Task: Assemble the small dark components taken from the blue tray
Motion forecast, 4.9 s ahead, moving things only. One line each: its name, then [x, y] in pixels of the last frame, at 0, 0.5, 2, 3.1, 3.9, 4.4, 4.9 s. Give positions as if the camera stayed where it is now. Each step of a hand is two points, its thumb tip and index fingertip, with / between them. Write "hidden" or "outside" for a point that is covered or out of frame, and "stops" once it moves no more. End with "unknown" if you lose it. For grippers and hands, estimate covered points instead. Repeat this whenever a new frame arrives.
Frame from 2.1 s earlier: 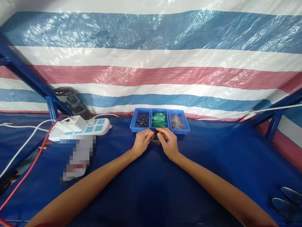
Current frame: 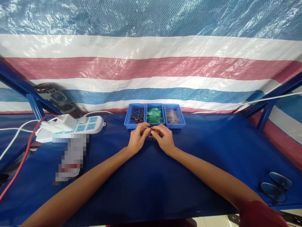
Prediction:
right hand: [152, 131]/[151, 130] [155, 128]/[153, 132] [151, 133]/[150, 131] [155, 128]/[155, 129] [154, 129]/[153, 129] [156, 127]/[153, 131] [153, 131]/[151, 130]

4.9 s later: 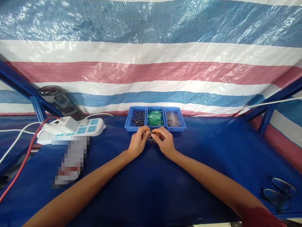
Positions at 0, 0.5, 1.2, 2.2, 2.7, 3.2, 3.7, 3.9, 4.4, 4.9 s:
left hand: [148, 133]/[149, 130] [152, 133]/[153, 130] [149, 133]/[150, 130] [136, 113]/[136, 110] [140, 119]/[141, 119] [135, 121]/[136, 122] [133, 120]/[136, 122] [133, 122]/[136, 123] [136, 114]/[137, 114] [150, 137]/[151, 136]
right hand: [153, 135]/[151, 133] [157, 130]/[154, 133] [158, 130]/[156, 135] [158, 130]/[155, 136] [158, 130]/[155, 135] [157, 130]/[154, 136] [156, 130]/[154, 137] [156, 130]/[154, 136] [157, 130]/[155, 136] [159, 129]/[157, 134]

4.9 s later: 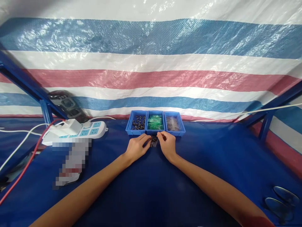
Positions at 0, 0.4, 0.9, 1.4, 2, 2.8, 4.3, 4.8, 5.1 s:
left hand: [150, 141]/[152, 139] [148, 140]/[149, 140] [148, 138]/[149, 135] [149, 139]/[151, 136] [150, 139]/[150, 136] [148, 138]/[151, 135] [149, 138]/[149, 132] stops
right hand: [160, 133]/[157, 138] [156, 140]/[155, 141] [156, 135]/[153, 134] [154, 136]/[153, 135] [155, 137]/[152, 137] [156, 136]/[153, 137] stops

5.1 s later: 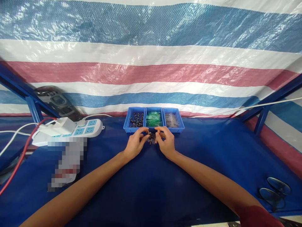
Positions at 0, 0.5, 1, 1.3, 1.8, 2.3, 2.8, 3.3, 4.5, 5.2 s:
right hand: [157, 133]/[154, 130] [154, 133]/[152, 135] [153, 135]/[151, 135] [154, 133]/[153, 133] [155, 134]/[153, 133] [154, 134]/[152, 136] [155, 133]/[153, 133] [154, 134]/[152, 134] stops

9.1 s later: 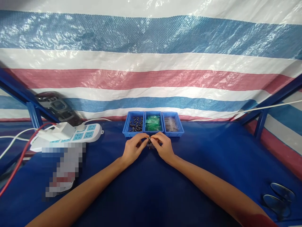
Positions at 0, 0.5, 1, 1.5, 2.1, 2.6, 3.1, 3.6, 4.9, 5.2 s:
left hand: [147, 141]/[148, 138] [145, 140]/[149, 137] [146, 141]/[148, 137] [146, 142]/[148, 138] [146, 141]/[148, 138] [147, 141]/[147, 140] [147, 142]/[144, 144] [145, 141]/[142, 144] [144, 142]/[147, 138] [148, 142]/[150, 138]

